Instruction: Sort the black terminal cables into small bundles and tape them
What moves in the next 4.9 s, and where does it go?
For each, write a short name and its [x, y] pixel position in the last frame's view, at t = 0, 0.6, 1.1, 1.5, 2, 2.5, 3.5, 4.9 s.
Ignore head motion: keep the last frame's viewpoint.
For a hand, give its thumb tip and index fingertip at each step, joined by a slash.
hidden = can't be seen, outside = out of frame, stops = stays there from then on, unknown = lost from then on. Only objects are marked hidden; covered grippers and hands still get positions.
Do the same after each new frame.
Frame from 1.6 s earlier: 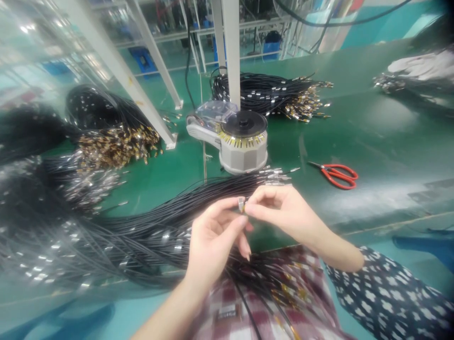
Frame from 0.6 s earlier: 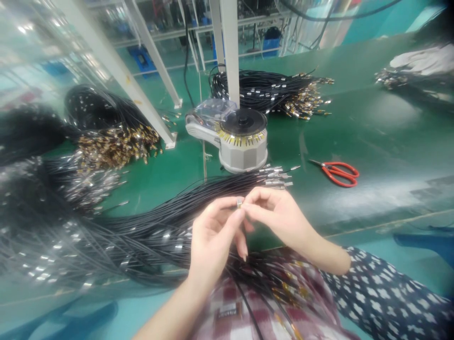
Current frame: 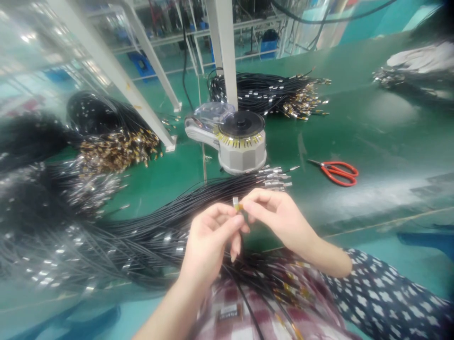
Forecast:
black cable with taped metal connector: [237, 208] [235, 206] [234, 208] [235, 208] [235, 208] [235, 209] [245, 209] [259, 210]
left hand: [245, 213]/[235, 219] [244, 212]/[234, 216] [240, 215]/[238, 219] [240, 215]/[242, 221] [240, 212]/[236, 217] [241, 213]/[242, 220] [250, 214]/[246, 213] [265, 222]/[260, 233]
right hand: [241, 204]/[247, 216] [239, 203]/[238, 206] [233, 209]/[240, 215] [234, 207]/[242, 214] [239, 198]/[246, 206] [232, 206]/[238, 211] [242, 197]/[249, 208] [261, 194]/[258, 208]

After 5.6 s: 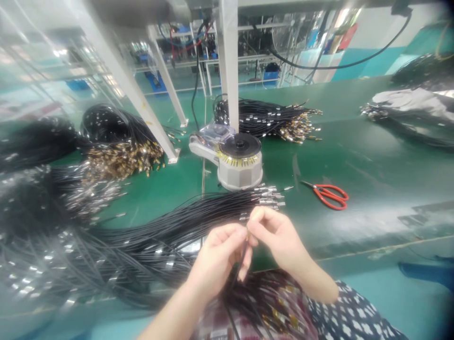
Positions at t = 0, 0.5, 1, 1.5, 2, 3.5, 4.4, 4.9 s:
black cable with taped metal connector: [248, 233] [244, 236] [244, 237] [248, 237] [253, 236] [251, 238] [251, 250] [257, 253]
left hand: [247, 228]/[253, 248] [239, 228]/[247, 246] [245, 236]/[244, 244] [246, 233]/[243, 244] [251, 242]/[251, 247] [252, 237]/[249, 244] [250, 253]/[251, 254] [250, 259]/[259, 271]
right hand: [247, 224]/[258, 235] [245, 221]/[254, 235] [243, 225]/[252, 237] [246, 224]/[252, 237] [259, 234]/[260, 236] [254, 226]/[255, 236] [258, 252]/[256, 260] [264, 252]/[258, 252]

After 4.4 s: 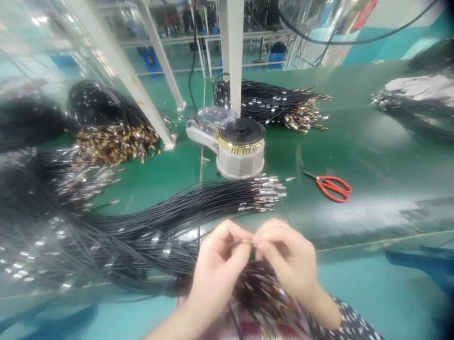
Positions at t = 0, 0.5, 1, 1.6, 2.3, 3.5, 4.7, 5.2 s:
black cable with taped metal connector: [250, 242] [257, 246] [264, 242] [241, 228] [221, 250] [220, 252] [224, 240] [224, 244]
left hand: [249, 244]/[250, 246] [249, 251]/[258, 264] [263, 243]/[264, 250] [246, 233]/[251, 237] [222, 250]/[226, 250] [217, 244]/[221, 248] [221, 245]/[218, 244] [221, 249]/[221, 254]
right hand: [258, 244]/[255, 253] [264, 244]/[258, 245] [266, 228]/[266, 237] [240, 240]/[233, 249] [226, 256]/[222, 280] [223, 256]/[219, 280] [228, 247]/[231, 268] [229, 251]/[245, 273]

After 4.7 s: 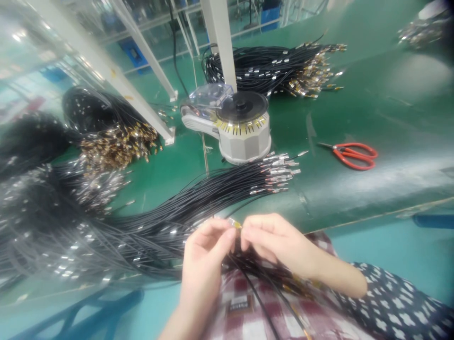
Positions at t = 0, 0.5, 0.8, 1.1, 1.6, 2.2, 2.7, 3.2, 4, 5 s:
black cable with taped metal connector: [238, 226] [239, 230] [238, 231] [238, 230] [239, 231] [243, 223] [245, 223] [282, 224] hidden hidden
left hand: [235, 231]/[232, 230] [236, 235]/[236, 239] [235, 235]/[236, 239] [236, 236]/[237, 242] [237, 231]/[237, 238] [245, 214]/[240, 225] [245, 214]/[243, 224] [237, 211]/[244, 205] [231, 211]/[227, 195] [227, 207]/[230, 208]
right hand: [243, 232]/[249, 252] [244, 236]/[264, 255] [243, 236]/[265, 252] [244, 236]/[266, 253] [242, 239]/[252, 259] [251, 232]/[249, 242] [247, 225]/[250, 242] [277, 194]/[277, 230] [283, 236]/[281, 243] [275, 259]/[281, 267]

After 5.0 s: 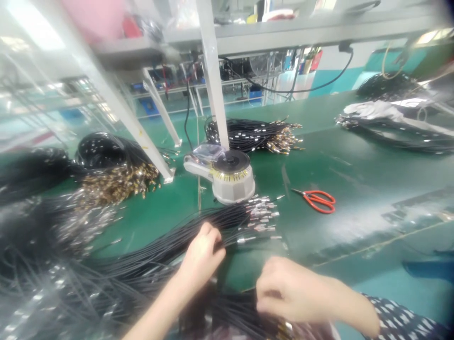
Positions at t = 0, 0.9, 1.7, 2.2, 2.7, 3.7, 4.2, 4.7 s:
small bundle of black terminal cables: [223, 242] [166, 226] [199, 227] [200, 223] [192, 216] [190, 220] [195, 234] [206, 231]
left hand: [216, 246]/[220, 247] [161, 232]/[172, 219] [211, 242]/[208, 229] [211, 240]/[213, 223] [202, 222]/[201, 212] [208, 218]/[188, 241] [210, 226]/[215, 237] [229, 234]/[226, 243]
right hand: [260, 304]/[267, 315] [150, 257]/[156, 269] [172, 266]/[163, 259] [189, 249]/[191, 236] [189, 242]/[186, 253] [215, 245]/[208, 264] [214, 245]/[218, 266] [222, 248]/[227, 270]

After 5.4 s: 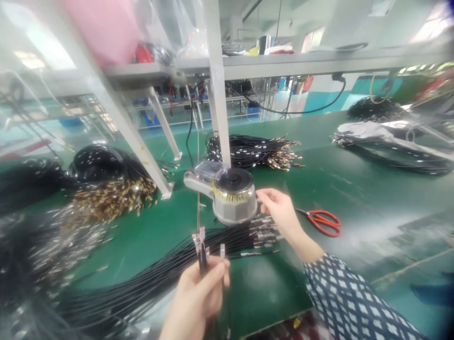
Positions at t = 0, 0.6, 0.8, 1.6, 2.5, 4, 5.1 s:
small bundle of black terminal cables: [202, 259] [203, 260] [203, 260] [203, 263] [204, 279] [206, 298] [199, 278]
black cable with silver connector: [223, 259] [224, 260] [223, 260] [224, 263] [229, 279] [225, 283] [220, 286]
piece of yellow tape: hidden [251, 192] [248, 186] [247, 185] [233, 263] [229, 269] [224, 261]
left hand: [225, 261]/[226, 265] [227, 264]/[227, 267] [227, 263]/[227, 268] [225, 267]/[227, 271] [231, 281]/[231, 265] [231, 288]/[220, 285] [224, 275]/[223, 282]
right hand: [255, 193]/[256, 198] [252, 186]/[253, 192] [245, 191]/[250, 191] [239, 194]/[246, 186] [233, 274]/[241, 279] [228, 282]/[236, 289] [223, 272]/[231, 282]

